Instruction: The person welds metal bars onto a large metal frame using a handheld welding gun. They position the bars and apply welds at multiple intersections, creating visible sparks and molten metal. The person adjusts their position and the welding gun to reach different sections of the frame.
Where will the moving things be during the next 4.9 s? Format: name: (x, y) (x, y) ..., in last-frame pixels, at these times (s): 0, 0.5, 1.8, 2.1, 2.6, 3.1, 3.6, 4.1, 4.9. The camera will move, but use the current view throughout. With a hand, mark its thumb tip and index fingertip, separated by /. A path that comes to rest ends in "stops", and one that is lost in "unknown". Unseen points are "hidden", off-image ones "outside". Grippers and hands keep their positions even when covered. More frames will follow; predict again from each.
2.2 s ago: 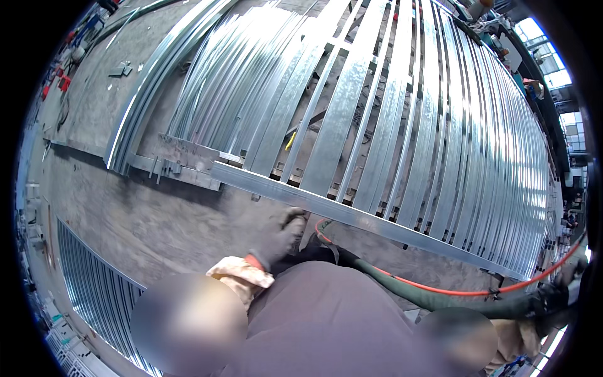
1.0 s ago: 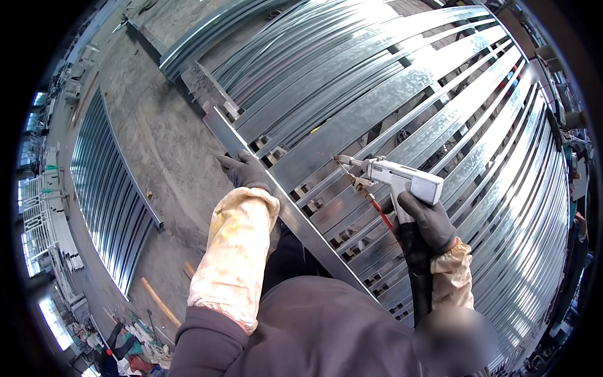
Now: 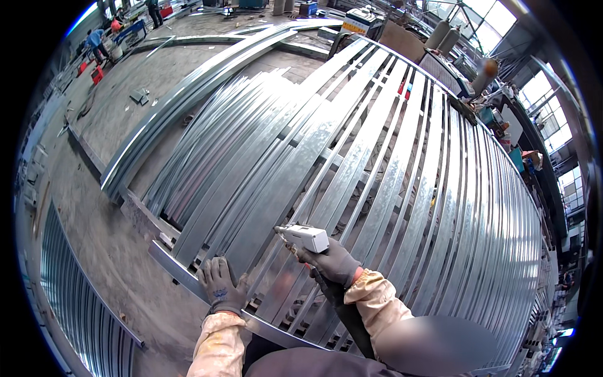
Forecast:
silver handheld welding gun: (303, 237) (294, 243) (365, 214) stops
left hand: (243, 279)/(221, 260) (242, 278)/(219, 260) (318, 161)/(310, 137) (329, 146)/(324, 123) (335, 136)/(337, 119) (348, 141)/(346, 127) (345, 143)/(356, 130) (347, 148)/(351, 139) (359, 183)/(361, 177)
right hand: (299, 251)/(297, 236) (287, 257)/(290, 230) (355, 233)/(372, 212) (356, 234)/(371, 215) stops

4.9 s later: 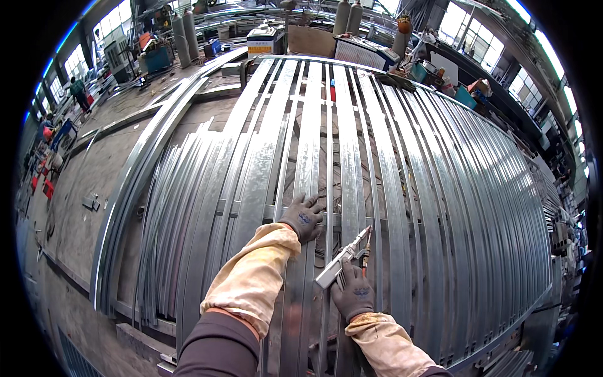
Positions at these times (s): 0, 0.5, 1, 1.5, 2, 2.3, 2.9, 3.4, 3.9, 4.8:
silver handheld welding gun: (341, 261) (340, 261) (340, 260) (342, 262) (341, 254) (342, 252) (458, 280) hidden outside (257, 364)
left hand: (321, 226)/(320, 216) (319, 222)/(319, 217) (329, 213)/(335, 206) (299, 279)/(300, 259) outside outside outside outside outside outside
right hand: (337, 284)/(346, 260) (336, 285)/(347, 261) (336, 286)/(346, 261) (336, 284)/(348, 259) (330, 280)/(346, 250) (332, 271)/(350, 244) (464, 298)/(453, 285) (557, 323)/(553, 311) unknown

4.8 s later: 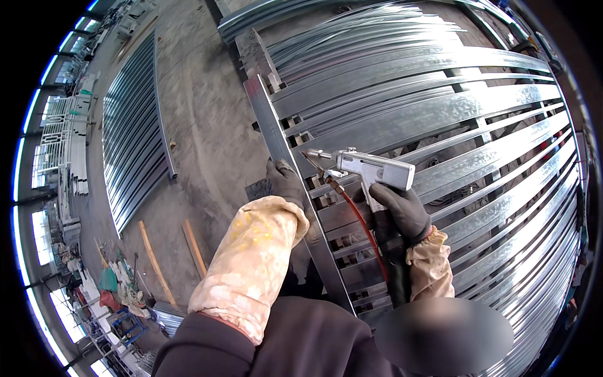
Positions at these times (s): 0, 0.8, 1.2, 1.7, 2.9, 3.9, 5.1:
silver handheld welding gun: (371, 168) (357, 163) (358, 164) (356, 165) (358, 169) (360, 174) (364, 182)
right hand: (373, 187)/(367, 182) (359, 181)/(354, 171) (358, 185)/(353, 182) (357, 182)/(351, 181) (356, 191)/(353, 196) (361, 195)/(354, 187) (361, 204)/(357, 199)

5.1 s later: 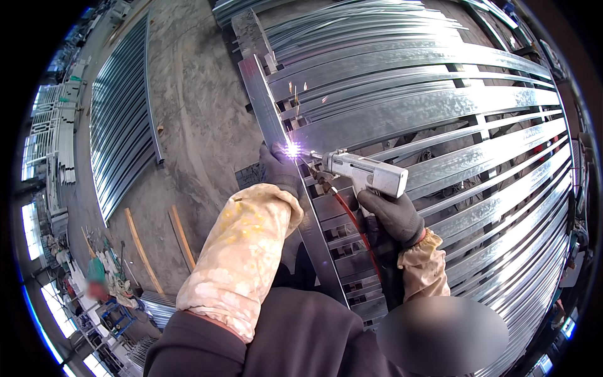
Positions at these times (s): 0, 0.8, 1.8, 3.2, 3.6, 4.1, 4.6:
silver handheld welding gun: (364, 172) (365, 176) (366, 180) (368, 186) stops
right hand: (361, 195)/(355, 190) (362, 199)/(357, 197) (363, 204)/(357, 198) (364, 209)/(358, 204) (365, 210)/(359, 208) (365, 212)/(360, 210) (366, 213)/(359, 213)

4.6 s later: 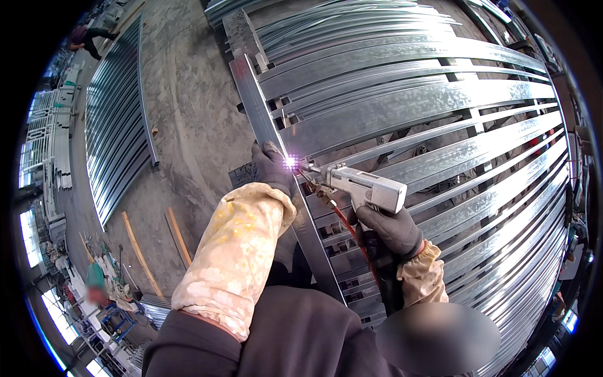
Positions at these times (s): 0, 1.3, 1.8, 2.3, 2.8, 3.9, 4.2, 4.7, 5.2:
silver handheld welding gun: (363, 187) (369, 183) (354, 154) (348, 150) (348, 150) (388, 176) (386, 207) (373, 203) (372, 202)
right hand: (360, 210)/(353, 210) (368, 209)/(361, 190) (352, 179)/(345, 172) (348, 173)/(341, 173) (347, 174)/(341, 180) (389, 204)/(381, 195) (388, 232)/(379, 221) (375, 224)/(364, 216) (373, 225)/(363, 214)

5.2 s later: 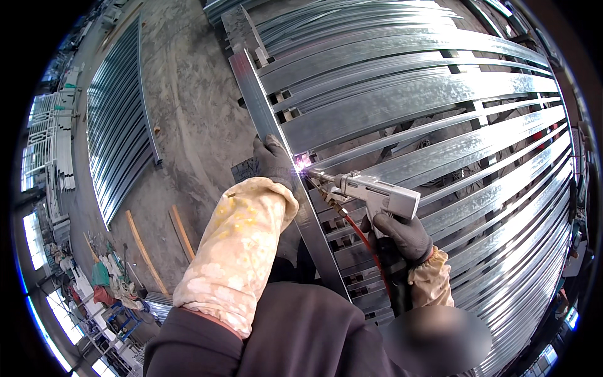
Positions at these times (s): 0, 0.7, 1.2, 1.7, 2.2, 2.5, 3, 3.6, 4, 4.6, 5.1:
silver handheld welding gun: (376, 194) (377, 196) (378, 198) (378, 200) (379, 203) (380, 204) (400, 220) (383, 220) stops
right hand: (377, 218)/(367, 207) (378, 218)/(367, 209) (378, 222)/(369, 214) (380, 224)/(370, 216) (381, 226)/(370, 216) (380, 227)/(371, 213) (402, 245)/(393, 229) (384, 245)/(375, 226) (383, 244)/(375, 229) stops

